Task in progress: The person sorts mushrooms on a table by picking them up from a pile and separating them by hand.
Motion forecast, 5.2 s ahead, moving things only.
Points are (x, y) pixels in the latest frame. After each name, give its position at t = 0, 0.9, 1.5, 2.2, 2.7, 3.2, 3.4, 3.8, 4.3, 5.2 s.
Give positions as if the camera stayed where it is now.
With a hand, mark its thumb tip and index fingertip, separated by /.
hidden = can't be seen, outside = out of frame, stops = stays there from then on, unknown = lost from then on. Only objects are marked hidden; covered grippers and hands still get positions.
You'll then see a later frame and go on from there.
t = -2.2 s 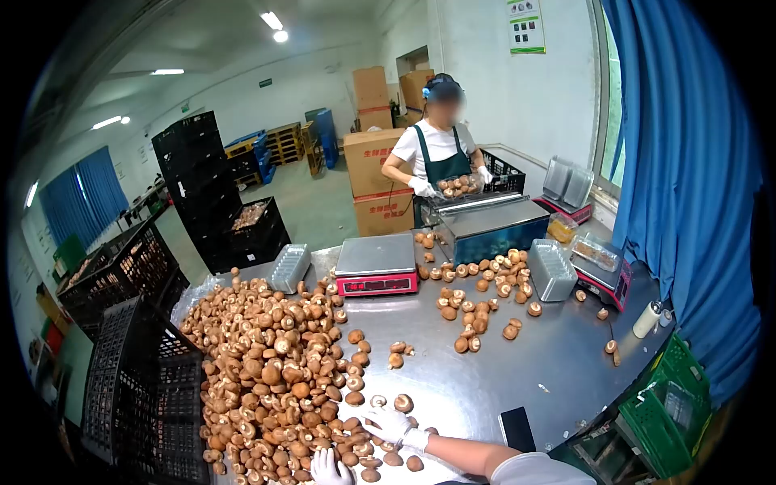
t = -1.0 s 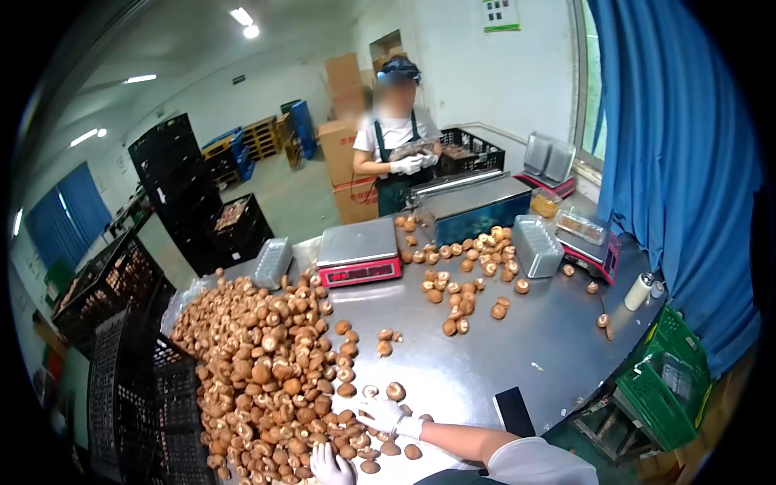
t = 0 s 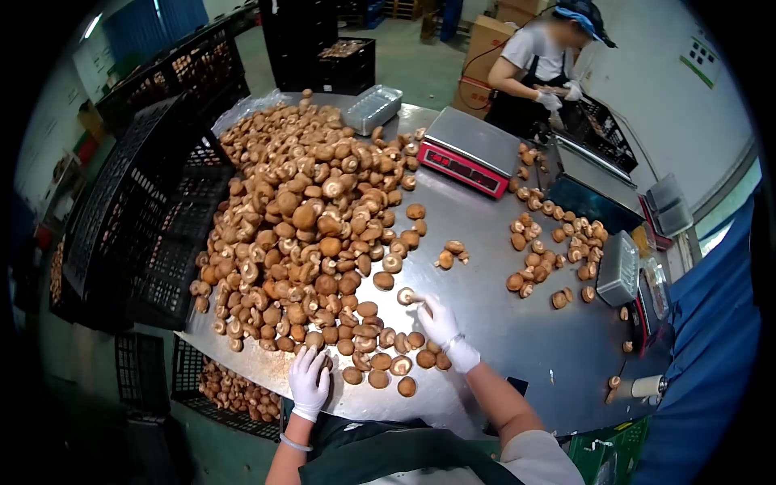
mushroom with pale underside: (406, 296) (409, 279) (371, 306) stops
left hand: (326, 370)/(323, 355) (369, 296)/(376, 295) (332, 317)/(344, 305) (367, 333)/(364, 318) (360, 337)/(365, 323) (388, 391)/(394, 371) (386, 396)/(394, 376) (397, 407)/(401, 372) (369, 392)/(356, 362) (348, 346)/(354, 343)
right hand: (417, 310)/(411, 298) (422, 276)/(407, 267) (401, 300)/(380, 301) (381, 342)/(376, 321) (387, 334)/(378, 331) (392, 351)/(376, 353) (394, 363)/(377, 364) (393, 363)/(374, 365) (420, 360)/(399, 359) (383, 354)/(377, 330)

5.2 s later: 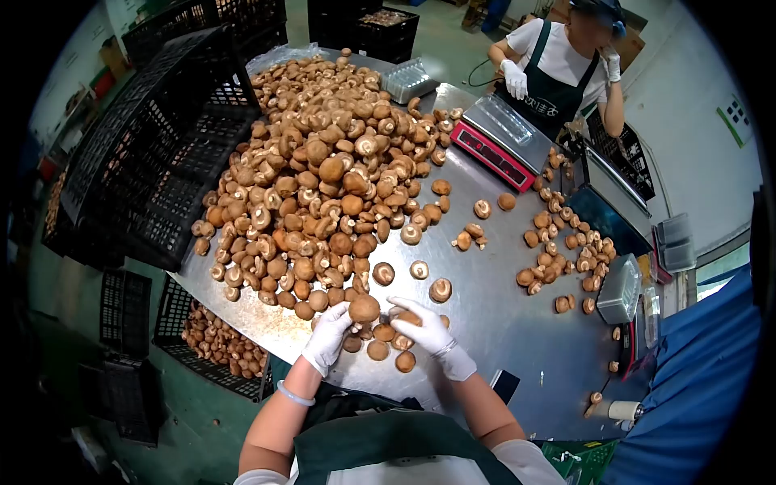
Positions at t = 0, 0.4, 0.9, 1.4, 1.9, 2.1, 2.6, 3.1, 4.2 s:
large brown mushroom: (364, 308) (420, 309) hidden hidden hidden hidden hidden hidden hidden
pair of brown mushrooms: hidden hidden hidden hidden (365, 340) (377, 340) (488, 266) hidden hidden
left hand: (357, 311)/(363, 309) (331, 325)/(330, 315) (353, 355)/(342, 332) (322, 349)/(333, 325) (307, 346)/(311, 327) (330, 351)/(323, 324) (337, 344)/(338, 332) (374, 359)/(370, 336) (333, 363)/(347, 361)
right hand: (393, 325)/(390, 299) (427, 288)/(416, 279) (437, 291)/(436, 284) (392, 306)/(390, 305) (358, 348)/(348, 322) (390, 333)/(352, 321) (512, 262)/(487, 253) (380, 334)/(382, 317) (319, 368)/(312, 344)

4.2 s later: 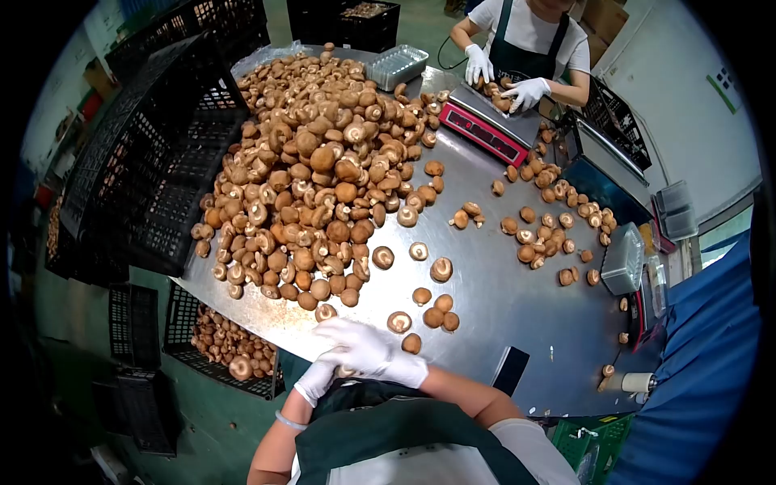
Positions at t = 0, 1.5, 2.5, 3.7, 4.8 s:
left hand: (339, 350)/(353, 347) (303, 325)/(319, 308) (313, 291)/(283, 268) (323, 343)/(297, 318) (336, 347)/(320, 325)
right hand: (324, 355)/(315, 331) (415, 311)/(391, 316) (332, 244)/(334, 214) (394, 321)/(397, 286) (339, 319)/(332, 302)

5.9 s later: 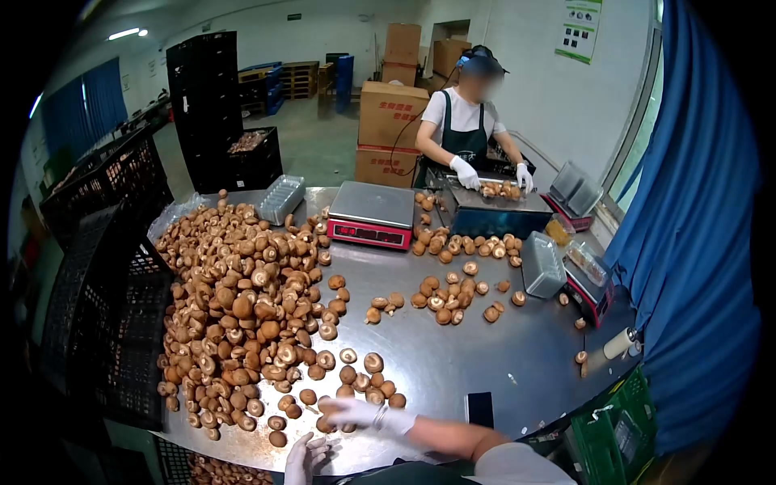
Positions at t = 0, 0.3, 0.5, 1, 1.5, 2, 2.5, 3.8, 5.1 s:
handful of brown mushrooms: (332, 416) (431, 300) hidden hidden hidden hidden hidden hidden hidden
large brown mushroom: hidden hidden hidden hidden hidden hidden (309, 400) (328, 409) hidden
handful of upturned mushrooms: hidden hidden hidden hidden hidden hidden (351, 402) (379, 403) hidden
left hand: (302, 440)/(312, 434) (300, 452)/(305, 443) (296, 448)/(295, 441) (294, 379)/(281, 365) (311, 392)/(300, 377) (306, 397)/(300, 384) (290, 400)/(308, 392) (318, 407)/(327, 400) (227, 475)/(205, 470)
right hand: (327, 418)/(316, 404) (437, 294)/(425, 296) (376, 320)/(369, 322) (288, 369)/(275, 356) (304, 382)/(291, 367) (307, 388)/(293, 376) (344, 381)/(334, 387) (384, 384)/(363, 386) (379, 369)/(379, 354)

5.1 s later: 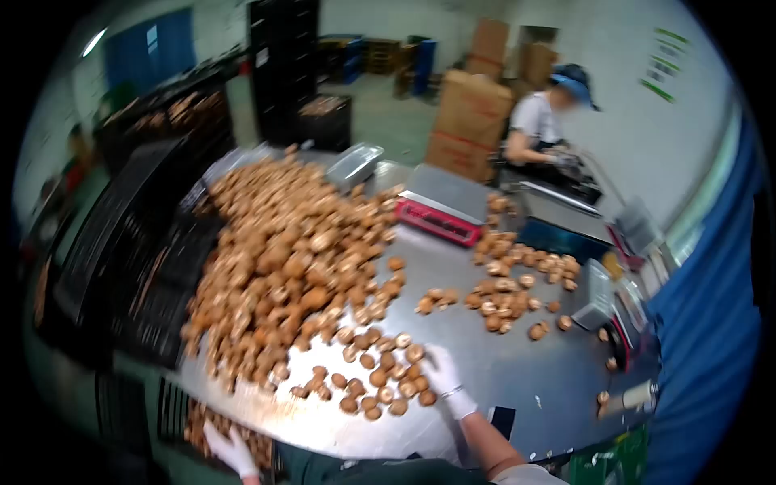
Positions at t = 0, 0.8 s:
left hand: (231, 432)/(209, 422) (280, 386)/(265, 370)
right hand: (420, 361)/(424, 346) (387, 376)/(394, 351)

